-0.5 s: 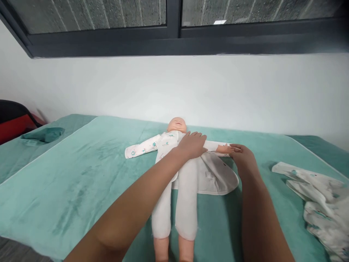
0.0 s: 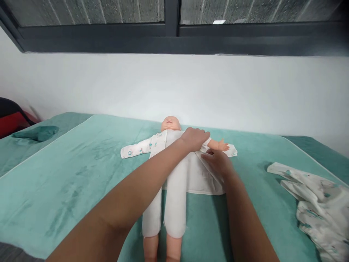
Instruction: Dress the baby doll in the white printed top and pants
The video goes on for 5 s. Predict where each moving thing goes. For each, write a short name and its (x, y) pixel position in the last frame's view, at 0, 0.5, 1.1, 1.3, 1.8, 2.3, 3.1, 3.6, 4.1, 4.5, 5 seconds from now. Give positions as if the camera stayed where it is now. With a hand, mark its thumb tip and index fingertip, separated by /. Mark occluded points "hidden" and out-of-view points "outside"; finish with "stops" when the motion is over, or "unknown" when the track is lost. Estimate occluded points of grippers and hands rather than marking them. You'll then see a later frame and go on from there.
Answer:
baby doll: (168, 167) (165, 167) (170, 170) (169, 172) (169, 172) (169, 172) (163, 189) (151, 187) hidden hidden hidden
white printed baby top: (172, 153) (178, 155) (173, 158) (168, 161) (156, 163) (151, 178) stops
white printed baby pants: (319, 204) (319, 204) (319, 204) (319, 204) (319, 204) (319, 204) (300, 238) outside outside outside hidden
left hand: (199, 142)/(204, 141) (199, 148)/(196, 145) (180, 134)/(186, 136) (164, 138)/(166, 138) (151, 165)/(151, 171) (146, 181)/(148, 183) outside/(175, 241) (174, 231)/(175, 208) outside/(154, 224) unknown
right hand: (206, 155)/(209, 156) (230, 142)/(229, 146) (187, 162)/(183, 149) (186, 160)/(180, 157) (180, 158)/(185, 165) (213, 229)/(209, 221) (307, 261)/(294, 237) unknown

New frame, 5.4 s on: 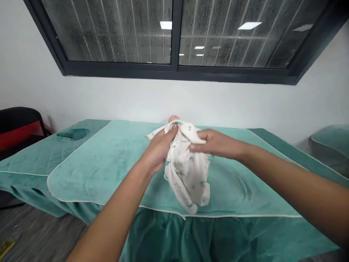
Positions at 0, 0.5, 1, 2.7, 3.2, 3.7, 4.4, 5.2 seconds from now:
baby doll: (174, 121) (174, 121) (174, 121) hidden (184, 137) (181, 139) stops
white printed baby pants: (187, 166) (179, 165) (178, 167) (189, 161) (184, 155) (182, 152) (180, 153) (180, 157)
left hand: (181, 124)/(186, 133) (178, 143)/(180, 141) (180, 154)/(181, 148) (191, 153)/(195, 149) (192, 144)/(191, 141) (177, 141)/(181, 142) (180, 145)/(181, 144) (179, 145)/(182, 147)
right hand: (191, 146)/(188, 148) (183, 152)/(176, 153) (184, 143)/(175, 145) unknown

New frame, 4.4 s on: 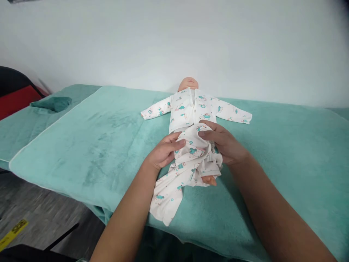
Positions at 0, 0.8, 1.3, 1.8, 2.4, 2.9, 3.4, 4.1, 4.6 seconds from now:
white printed baby pants: (188, 160) (187, 172) (184, 164) (196, 162) (187, 159) (188, 159) (198, 189) (187, 179) (182, 170)
left hand: (188, 145)/(192, 138) (187, 148)/(192, 146) (181, 130)/(188, 132) (185, 141)/(189, 133) (182, 135)/(187, 136) (183, 144)/(181, 134) (189, 181)/(183, 167) (175, 174)/(173, 163) (168, 153)/(168, 151)
right hand: (198, 133)/(197, 134) (193, 151)/(188, 146) (189, 156)/(185, 151) (197, 134)/(190, 133) (194, 157)/(188, 149) (186, 144)/(182, 142) (190, 162)/(192, 165) (182, 160)/(192, 162) (182, 163)/(180, 155)

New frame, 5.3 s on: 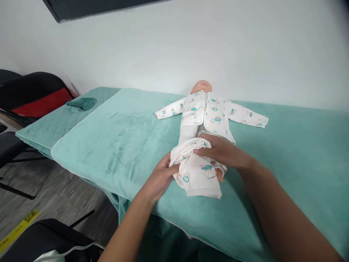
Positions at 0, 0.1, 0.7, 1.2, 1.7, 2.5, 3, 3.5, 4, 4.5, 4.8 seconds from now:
white printed baby pants: (196, 167) (197, 168) (192, 155) (195, 152) (195, 153) (200, 153) (200, 153) (200, 153) (195, 157) stops
left hand: (186, 166)/(186, 153) (186, 172)/(186, 156) (175, 142)/(175, 138) (183, 148)/(181, 133) (175, 147)/(176, 135) (170, 160)/(177, 148) (200, 124)/(200, 119) (172, 125)/(170, 124) (183, 137)/(185, 139) (185, 151)/(189, 151) (185, 154)/(192, 147)
right hand: (193, 150)/(195, 149) (194, 151)/(197, 148) (196, 143)/(199, 144) (205, 136)/(204, 136) (198, 142)/(194, 133) (212, 127)/(215, 121) (217, 119)/(214, 123) (254, 127)/(258, 130) (216, 151)/(216, 153) (211, 147)/(212, 146) (209, 147)/(205, 145)

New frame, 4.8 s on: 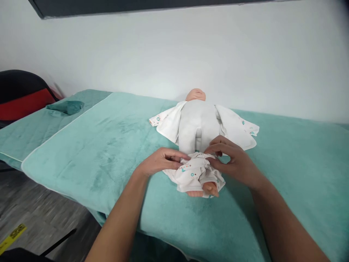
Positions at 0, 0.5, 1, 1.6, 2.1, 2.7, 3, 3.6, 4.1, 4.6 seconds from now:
white printed baby pants: (195, 173) (197, 174) (194, 164) (197, 161) (196, 162) (198, 159) (199, 153) stops
left hand: (184, 167)/(191, 159) (187, 176)/(185, 171) (190, 139)/(186, 140) (193, 134)/(194, 136) (190, 135)/(184, 140) (181, 129)/(177, 130) (184, 119)/(178, 122) (183, 118)/(180, 124) (183, 126)/(182, 124) (184, 123)/(180, 124)
right hand: (209, 160)/(205, 158) (205, 160)/(204, 159) (212, 148)/(210, 145) (219, 145)/(221, 145) (219, 153)/(211, 142) (222, 137)/(220, 133) (225, 130)/(221, 127) (215, 117)/(219, 127) (216, 126)/(215, 128) (214, 125)/(219, 123)

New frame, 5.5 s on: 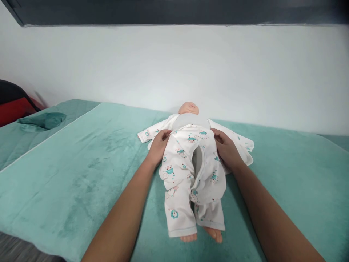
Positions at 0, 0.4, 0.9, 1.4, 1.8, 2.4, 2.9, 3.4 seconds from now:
white printed baby pants: (193, 175) (193, 174) (193, 173) (191, 173) (192, 168) (192, 165) (192, 163) (195, 164)
left hand: (175, 138)/(174, 134) (173, 132)/(173, 136) (171, 126)/(172, 131) (175, 125)/(173, 129) (174, 117)/(173, 120) (174, 125)/(177, 118) (171, 137)/(174, 131) (175, 142)/(177, 138)
right hand: (211, 138)/(210, 135) (210, 133)/(209, 135) (205, 126)/(206, 129) (201, 125)/(202, 130) (203, 119)/(205, 124) (204, 124)/(202, 121) (209, 138)/(207, 129) (208, 141)/(204, 141)

